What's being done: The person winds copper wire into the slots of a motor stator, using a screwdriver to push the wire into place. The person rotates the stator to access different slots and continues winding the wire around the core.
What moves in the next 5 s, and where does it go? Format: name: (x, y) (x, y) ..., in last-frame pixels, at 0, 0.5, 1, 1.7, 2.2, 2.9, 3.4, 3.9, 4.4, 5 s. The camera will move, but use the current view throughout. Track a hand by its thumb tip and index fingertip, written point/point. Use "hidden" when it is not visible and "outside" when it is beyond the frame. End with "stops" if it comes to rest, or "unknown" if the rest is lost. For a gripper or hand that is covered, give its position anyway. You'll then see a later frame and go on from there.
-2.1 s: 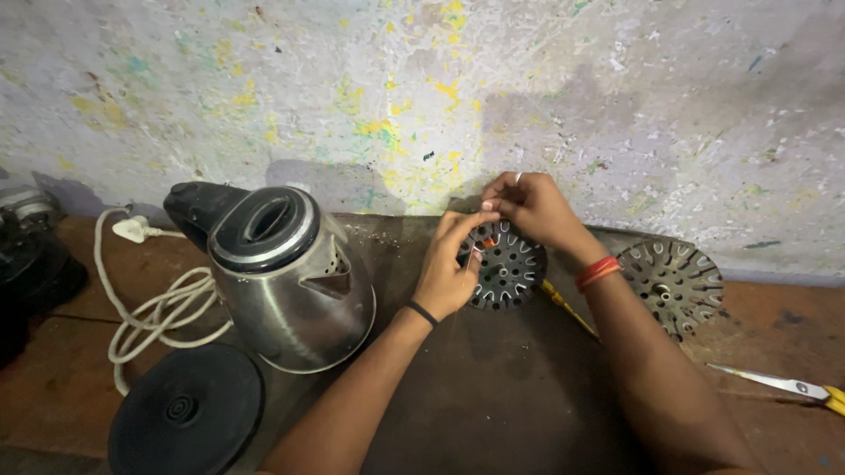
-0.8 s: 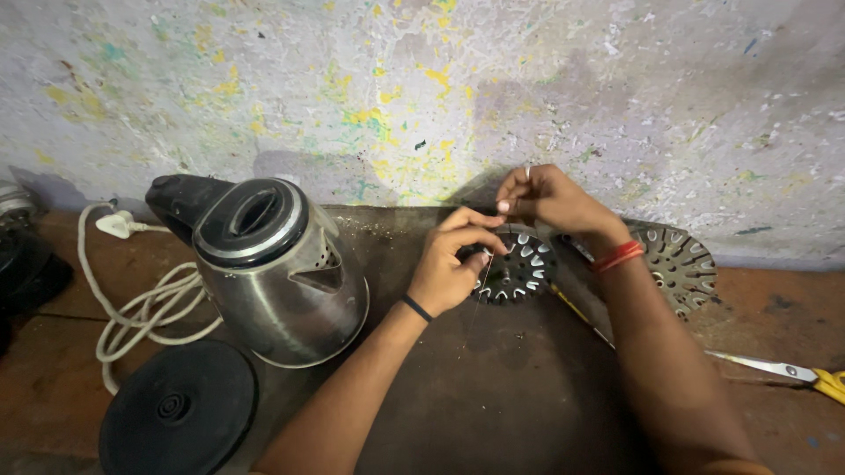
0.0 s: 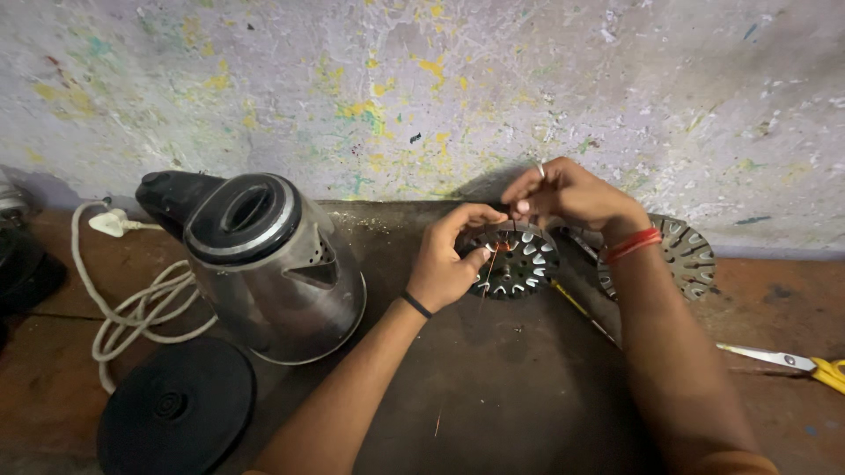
thin copper wire: (491, 265) (507, 252) (537, 265) (533, 248) (534, 251) (497, 306) (496, 311) (504, 303) (507, 305) (510, 277)
left hand: (488, 251)/(497, 217) (474, 250)/(492, 233) (503, 245)/(499, 249) (522, 271)/(495, 259) (516, 286)/(508, 283) (501, 274)/(496, 278) (503, 261)/(478, 268) (504, 265)/(493, 260) (527, 290)/(502, 283) (500, 289)/(486, 290)
right hand: (522, 209)/(509, 204) (528, 213)/(522, 208) (546, 220)/(550, 214) (544, 236)/(543, 233) (555, 253)/(545, 257) (552, 260)/(533, 261) (548, 268)/(527, 261) (549, 260)/(526, 247) (547, 252)/(533, 259) (543, 239)/(538, 251)

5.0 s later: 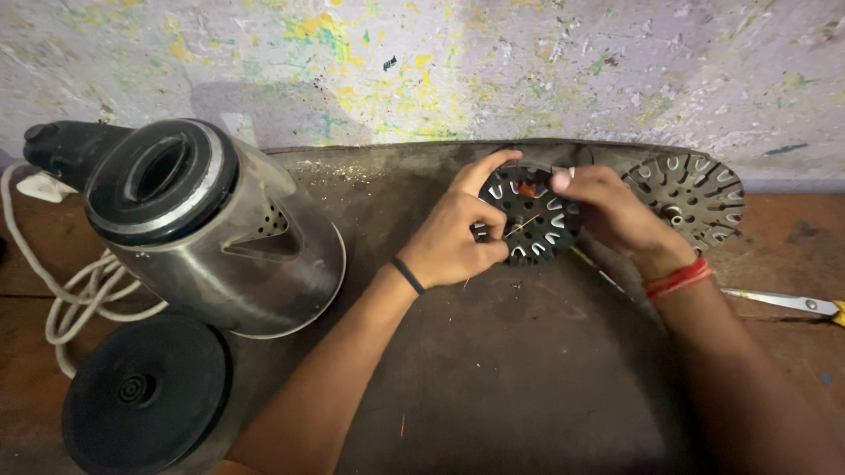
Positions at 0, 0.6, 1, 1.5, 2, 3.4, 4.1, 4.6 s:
dark slotted motor stator with white insulation: (526, 215) (522, 224) (507, 221) (495, 221) stops
thin copper wire: (510, 234) (519, 270) (491, 276) (487, 286) (503, 324) (509, 336) (525, 327) (468, 303)
left hand: (499, 248)/(481, 250) (516, 216)/(491, 218) (502, 214)/(507, 177) (483, 197)/(484, 182) (483, 199)/(485, 177) (494, 210)/(481, 181) stops
right hand: (550, 182)/(543, 198) (551, 178)/(547, 190) (572, 148)/(572, 173) (494, 246)/(513, 251) (496, 265)/(506, 289) (488, 249)/(500, 270) (499, 298)/(499, 296) (487, 392)/(455, 379)

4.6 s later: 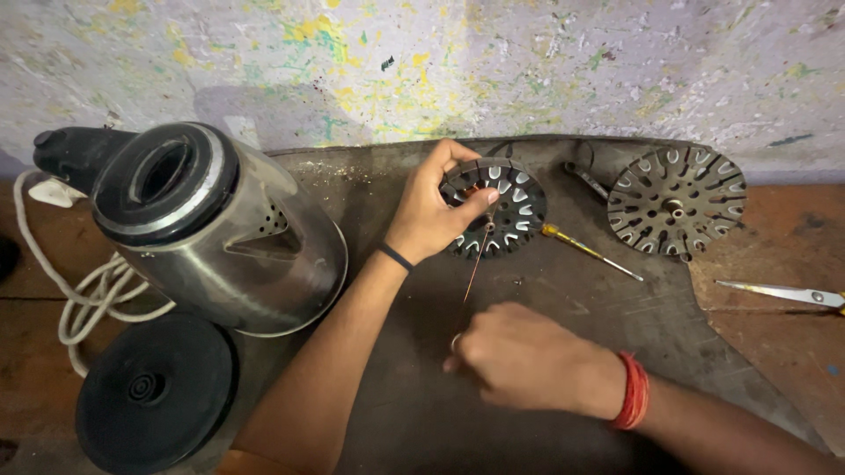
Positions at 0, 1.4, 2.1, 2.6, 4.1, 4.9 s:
dark slotted motor stator with white insulation: (494, 208) (496, 206) (495, 204) (497, 206) (513, 216) (517, 215)
thin copper wire: (467, 293) (468, 325) (440, 310) (492, 358) (496, 286) (492, 285)
left hand: (494, 194)/(478, 165) (495, 195)/(478, 165) (481, 180)/(476, 166) (503, 202)/(483, 168) (526, 227)/(512, 188) (527, 219)/(524, 162)
right hand: (487, 381)/(455, 368) (465, 307)/(472, 311) (489, 221)/(522, 244) (507, 249)/(511, 238) (535, 179)/(534, 184) (539, 175)/(539, 179)

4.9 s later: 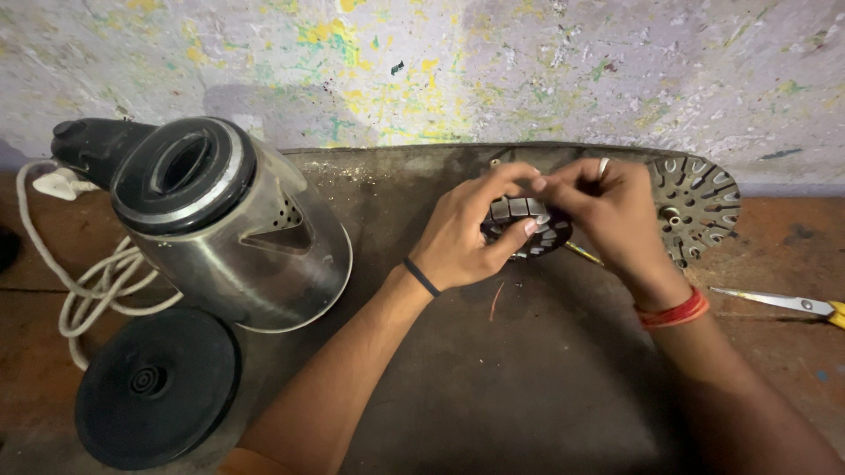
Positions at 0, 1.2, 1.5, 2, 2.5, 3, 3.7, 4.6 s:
dark slotted motor stator with white insulation: (526, 222) (514, 218) (505, 215) (503, 215) (492, 207) stops
left hand: (535, 227)/(534, 171) (517, 207)/(517, 182) (503, 194)/(506, 171) (496, 198)/(509, 175) (478, 184)/(481, 174) (476, 175)/(480, 189) (487, 181)/(482, 189) (487, 186)/(482, 164)
right hand: (546, 184)/(545, 188) (542, 239)/(546, 254) (531, 232)/(527, 247) (529, 222)/(532, 248) (516, 229)/(506, 233) (518, 221)/(518, 249) (502, 246)/(506, 255) (473, 316)/(475, 319)

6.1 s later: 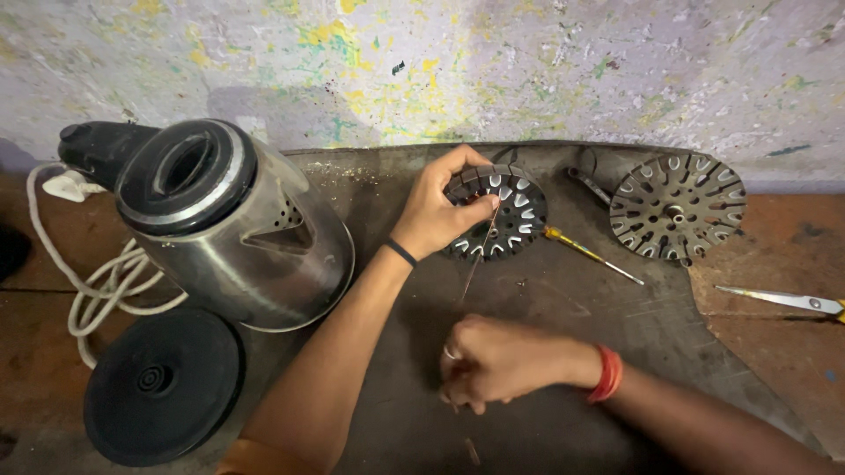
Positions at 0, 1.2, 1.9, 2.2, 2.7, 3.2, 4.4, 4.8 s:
dark slotted motor stator with white insulation: (496, 211) (501, 215) (514, 223) (517, 224) (506, 219) (497, 219) (483, 207) (484, 207)
thin copper wire: (469, 284) (521, 268) (553, 286) (555, 287) (527, 282) (508, 295) (504, 319) (506, 289)
left hand: (496, 202)/(489, 177) (503, 223)/(499, 190) (517, 223)/(517, 163) (525, 234)/(523, 171) (507, 209)/(512, 174) (494, 208)/(507, 177) (469, 172)/(471, 184) (475, 178)/(473, 175)
right hand: (449, 391)/(459, 390) (538, 232)/(525, 242) (536, 179)/(537, 184) (536, 181)/(546, 184) (542, 193)/(551, 183) (523, 214)/(530, 211) (513, 238)/(509, 234) (515, 222)/(519, 244)

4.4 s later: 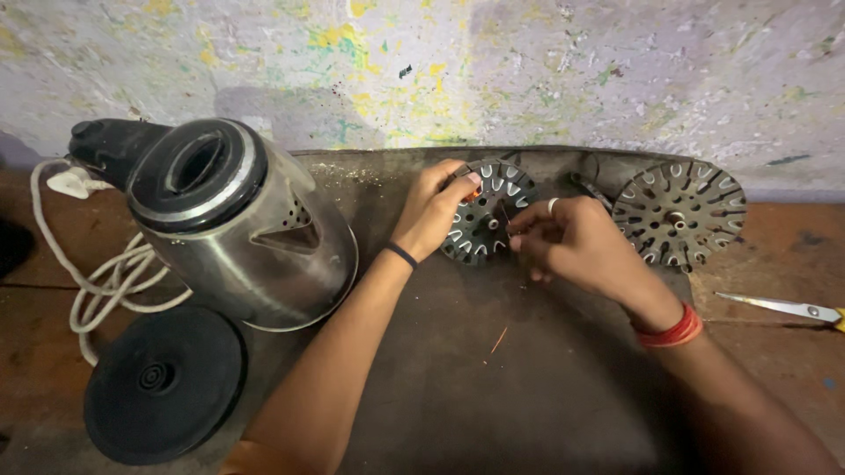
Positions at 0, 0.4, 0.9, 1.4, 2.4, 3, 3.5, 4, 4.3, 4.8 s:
dark slotted motor stator with white insulation: (487, 211) (489, 211) (493, 209) (494, 209) (491, 214) (505, 218) stops
thin copper wire: (507, 323) (510, 293) (531, 297) (541, 332) (506, 335) (499, 352) (487, 265) (476, 318) (474, 311) (483, 325)
left hand: (475, 176)/(476, 189) (480, 182)/(478, 180) (487, 212)/(493, 150) (488, 195)/(491, 157) (488, 195)/(486, 163) (502, 205)/(502, 181) (501, 210)/(511, 184) (506, 210)/(509, 181) (509, 213)/(513, 181) (511, 209)/(515, 178)
right hand: (517, 242)/(513, 238) (519, 227)/(523, 249) (528, 236)/(541, 264) (519, 278)/(539, 296) (485, 242)/(494, 262) (493, 302)/(481, 299) (463, 305)/(485, 320) (479, 278)/(488, 294) (454, 364)/(475, 372) (476, 269)/(490, 275)

